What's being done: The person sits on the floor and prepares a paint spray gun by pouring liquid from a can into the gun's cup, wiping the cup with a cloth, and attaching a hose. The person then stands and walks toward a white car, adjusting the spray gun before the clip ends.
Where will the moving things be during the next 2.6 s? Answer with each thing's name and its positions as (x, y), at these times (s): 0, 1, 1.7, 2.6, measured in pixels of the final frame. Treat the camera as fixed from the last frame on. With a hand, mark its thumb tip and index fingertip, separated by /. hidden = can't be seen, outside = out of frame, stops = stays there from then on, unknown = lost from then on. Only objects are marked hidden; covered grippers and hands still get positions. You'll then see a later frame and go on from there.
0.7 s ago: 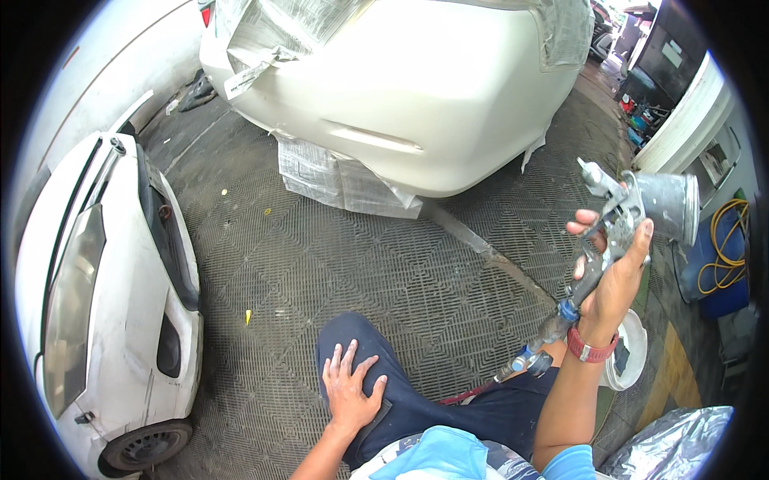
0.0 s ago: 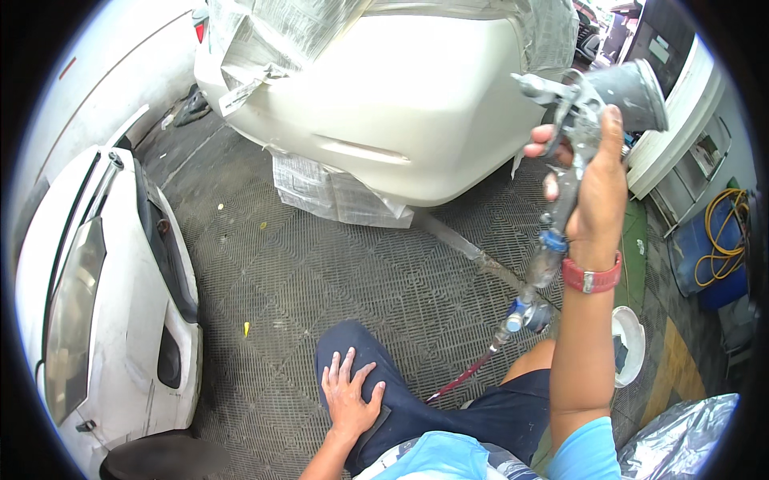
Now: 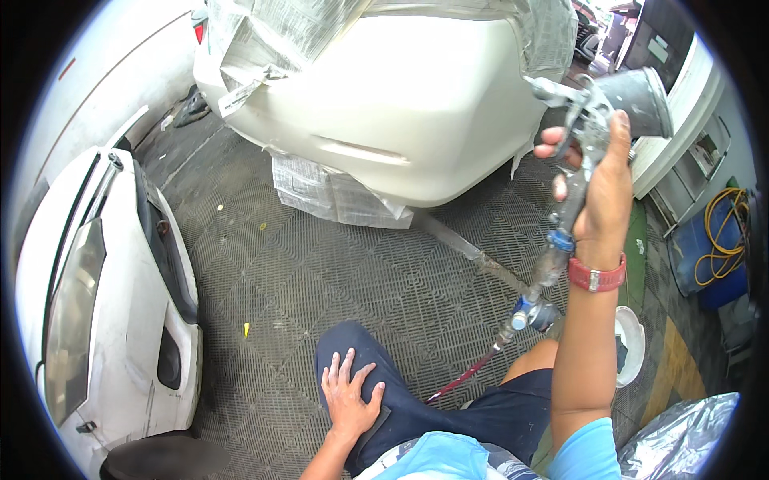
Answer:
metal paint spray gun with cup: (597, 118) (609, 168) (548, 235) (518, 257)
red air hose: (464, 376) (481, 360) (512, 363) (511, 366)
left hand: (382, 385)/(373, 366) (376, 386)/(366, 367) (372, 396)/(361, 380) (370, 407)/(359, 392)
right hand: (620, 116)/(565, 117) (625, 167)/(591, 159) (560, 248)/(528, 247) (520, 268)/(507, 248)

